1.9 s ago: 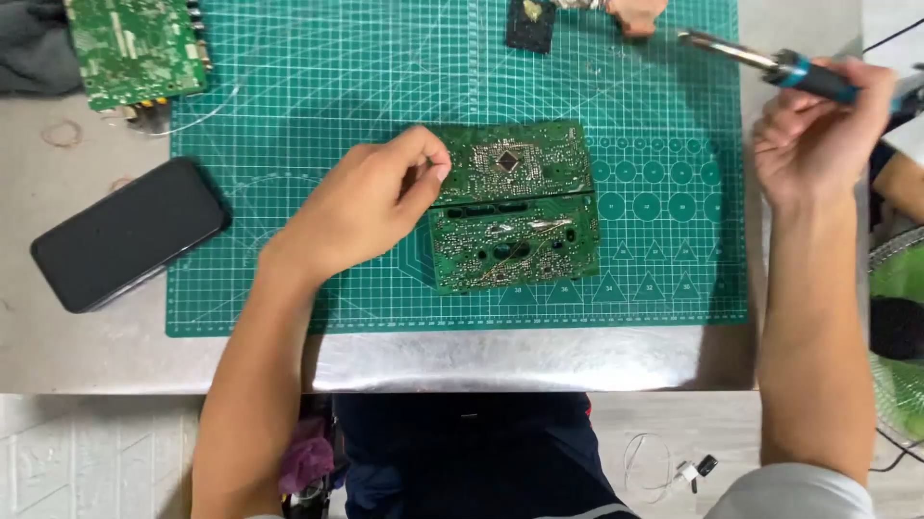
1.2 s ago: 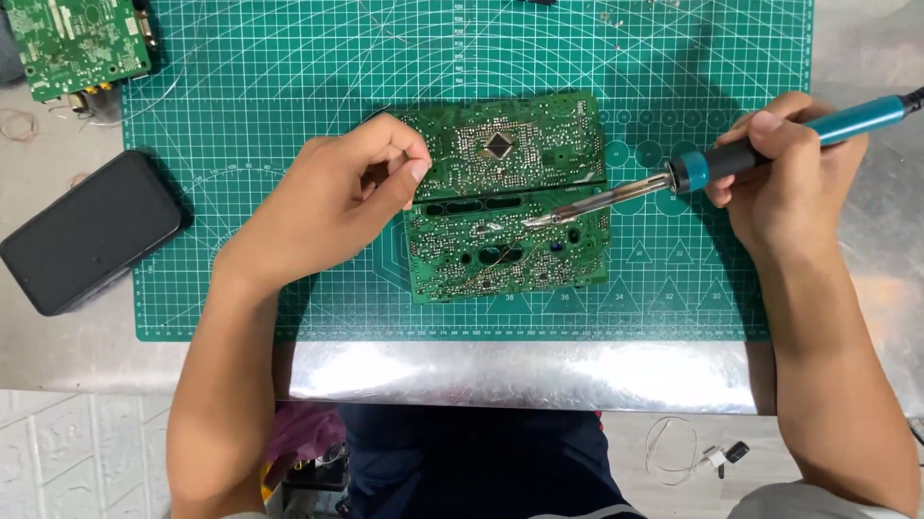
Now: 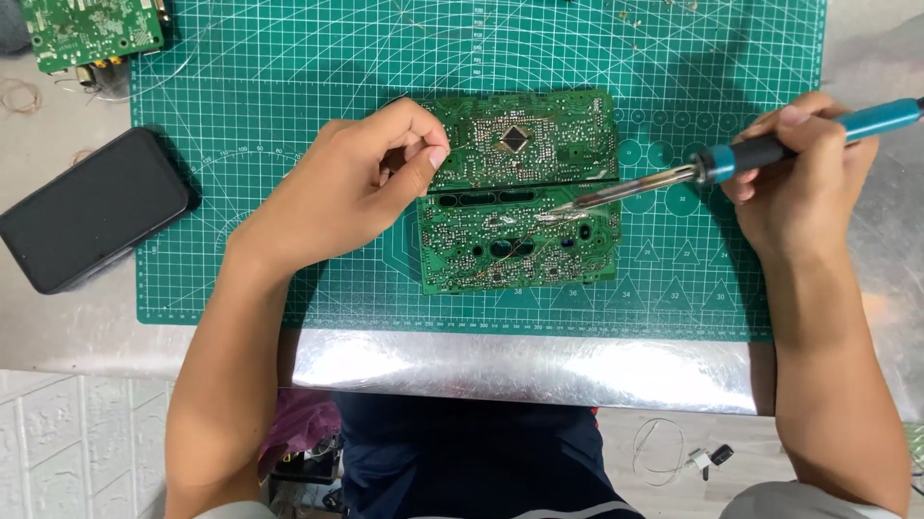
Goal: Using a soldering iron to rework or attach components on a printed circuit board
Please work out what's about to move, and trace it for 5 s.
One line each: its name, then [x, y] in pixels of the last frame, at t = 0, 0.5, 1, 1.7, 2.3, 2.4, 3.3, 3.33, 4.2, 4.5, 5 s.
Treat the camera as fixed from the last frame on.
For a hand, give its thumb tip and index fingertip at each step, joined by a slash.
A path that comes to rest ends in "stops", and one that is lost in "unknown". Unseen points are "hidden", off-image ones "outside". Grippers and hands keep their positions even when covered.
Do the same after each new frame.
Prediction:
teal soldering iron: [716, 164] [695, 170] [700, 170] [718, 171] [750, 159] [751, 158] [707, 170] [705, 171] [749, 142] stops
thin copper wire: hidden hidden hidden hidden hidden hidden hidden hidden [474, 148] [478, 148] [466, 113]
left hand: [439, 163]/[437, 171] [441, 162]/[439, 172] [439, 162]/[437, 171] [439, 161]/[437, 171] [442, 160]/[439, 170] [442, 160]/[439, 170] [441, 162]/[439, 171] [441, 162]/[439, 171] [438, 155]/[434, 168] [442, 159]/[436, 176] [423, 129]/[425, 143]
right hand: [782, 118]/[777, 131] [759, 121]/[747, 148] [765, 120]/[757, 143] [788, 123]/[784, 144] [828, 113]/[816, 133] [826, 113]/[810, 136] [777, 119]/[762, 145] [777, 120]/[761, 145] [837, 100]/[796, 123] [835, 92]/[791, 123] [829, 95]/[793, 116]

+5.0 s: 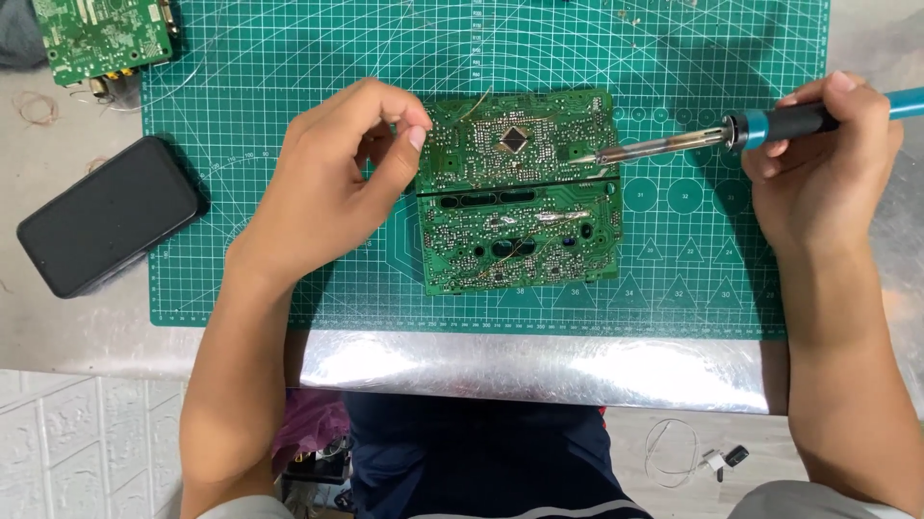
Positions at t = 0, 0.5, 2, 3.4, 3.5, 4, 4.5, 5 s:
teal soldering iron: [748, 130] [723, 118] [763, 121] [777, 120] [778, 121] [780, 120] [779, 121] [800, 115]
thin copper wire: [461, 114] [453, 105] [545, 177] hidden hidden [460, 69] [474, 86] hidden
left hand: [419, 130]/[421, 144] [415, 126]/[426, 120] [491, 187]/[514, 172] [421, 113]/[438, 98] [404, 108]/[424, 102] [409, 113]/[426, 101] [424, 120]/[442, 106] [416, 117]/[438, 106]
right hand: [830, 87]/[796, 109] [849, 108]/[758, 89] [827, 74]/[829, 110] [839, 80]/[845, 119] [841, 79]/[841, 118] [848, 79]/[847, 111] [847, 80]/[846, 111] [863, 74]/[852, 106]

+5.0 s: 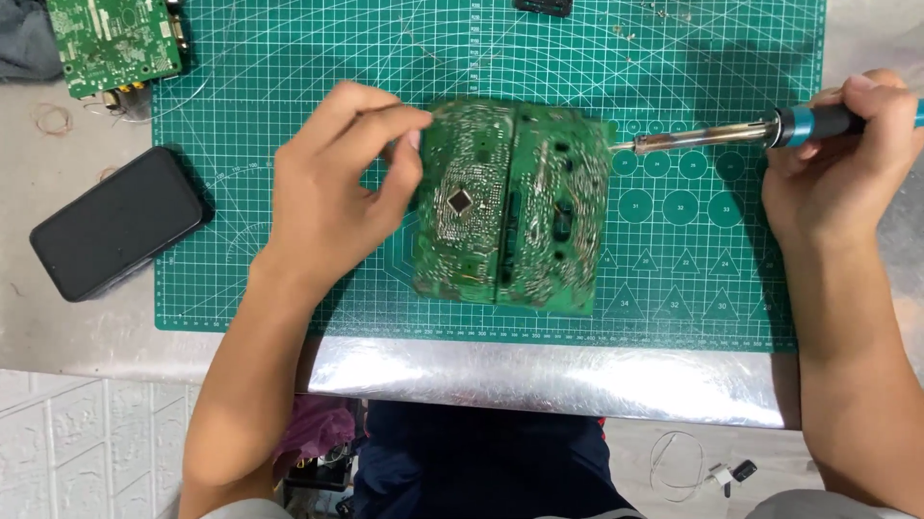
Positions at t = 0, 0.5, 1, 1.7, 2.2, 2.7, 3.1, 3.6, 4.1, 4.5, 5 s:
teal soldering iron: [793, 127] [785, 128] [784, 130] [782, 131] [779, 133] [775, 132] [744, 143] [745, 142] [734, 147] stops
green circuit board with diamond-shaped chip: [513, 205] [506, 225] [503, 242] [504, 250] [519, 252] [528, 258] stops
left hand: [408, 130]/[430, 120] [454, 179]/[480, 173] [425, 148]/[444, 137] [423, 150]/[437, 148] [459, 173]/[479, 165] [487, 198]/[506, 189] [471, 182]/[492, 171] [478, 192]/[507, 187] [492, 201]/[517, 194] [480, 187]/[511, 186] [488, 192]/[516, 189]
right hand: [854, 88]/[844, 118] [851, 86]/[844, 118] [846, 90]/[841, 126] [848, 92]/[838, 122] [844, 91]/[840, 123] [838, 91]/[833, 127] [806, 97]/[809, 134] [807, 96]/[813, 130] [793, 103]/[802, 129] stops

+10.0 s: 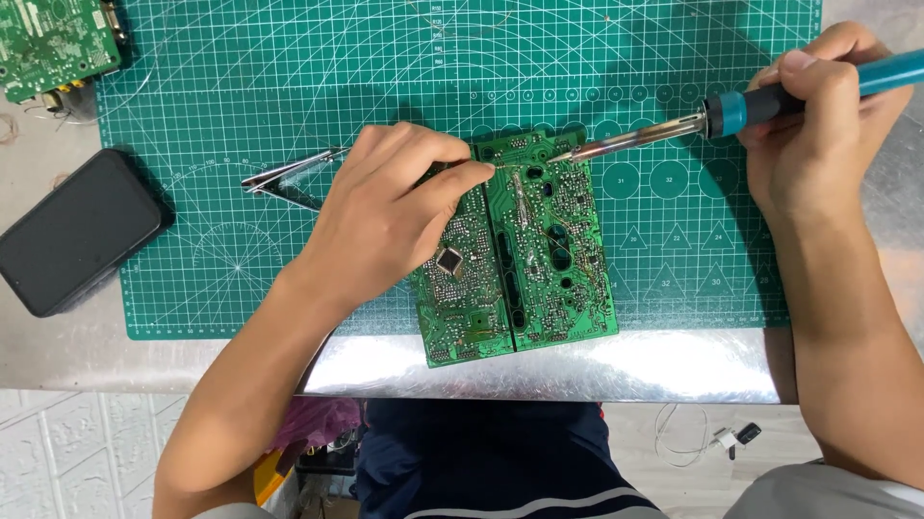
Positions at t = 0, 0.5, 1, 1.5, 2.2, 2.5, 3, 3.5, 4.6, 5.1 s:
teal soldering iron: [725, 114] [725, 120] [729, 134] [717, 174] [707, 205] [710, 204] [745, 149] [741, 114] [728, 184] [686, 250]
thin copper wire: [521, 164] [521, 165] [522, 166] [520, 166] [521, 166] [522, 166] [443, 110] [353, 45] [388, 78] [388, 78]
left hand: [457, 172]/[489, 168] [455, 174]/[491, 168] [456, 172]/[491, 169] [459, 175]/[491, 168] [457, 175]/[493, 169] [461, 176]/[492, 172] [378, 113]/[413, 100] [323, 76]/[328, 54] [337, 84]/[341, 59] [335, 86]/[336, 58]
right hand: [792, 61]/[802, 90] [795, 66]/[805, 95] [802, 85]/[814, 107] [794, 144]/[810, 167] [766, 201]/[784, 197] [774, 199]/[785, 197] [832, 114]/[827, 134] [816, 70]/[815, 96] [795, 126]/[800, 148] [754, 237]/[758, 234]

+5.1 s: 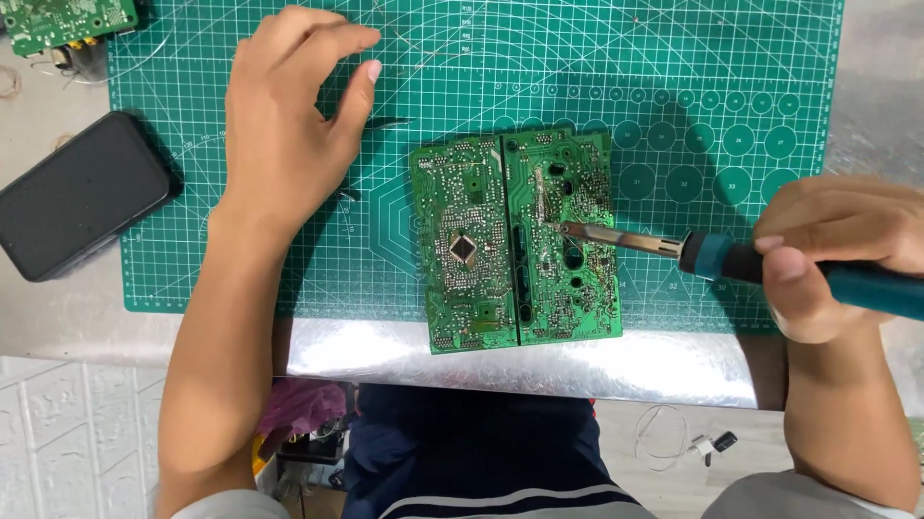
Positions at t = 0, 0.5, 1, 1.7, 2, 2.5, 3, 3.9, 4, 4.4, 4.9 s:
teal soldering iron: [706, 254] [704, 250] [709, 233] [713, 224] [712, 203] [777, 154] [768, 140] [754, 139] stops
left hand: [370, 64]/[373, 36] [371, 60]/[374, 38] [368, 61]/[374, 40] [382, 70]/[386, 49] stops
right hand: [776, 244]/[778, 242] [769, 242]/[768, 252] [784, 201]/[793, 223] [794, 187]/[815, 224] [775, 151]/[795, 186] [864, 114]/[871, 148] [848, 96]/[860, 134] [831, 94]/[841, 133] [828, 94]/[836, 128] [826, 90]/[833, 128] [825, 88]/[833, 120]

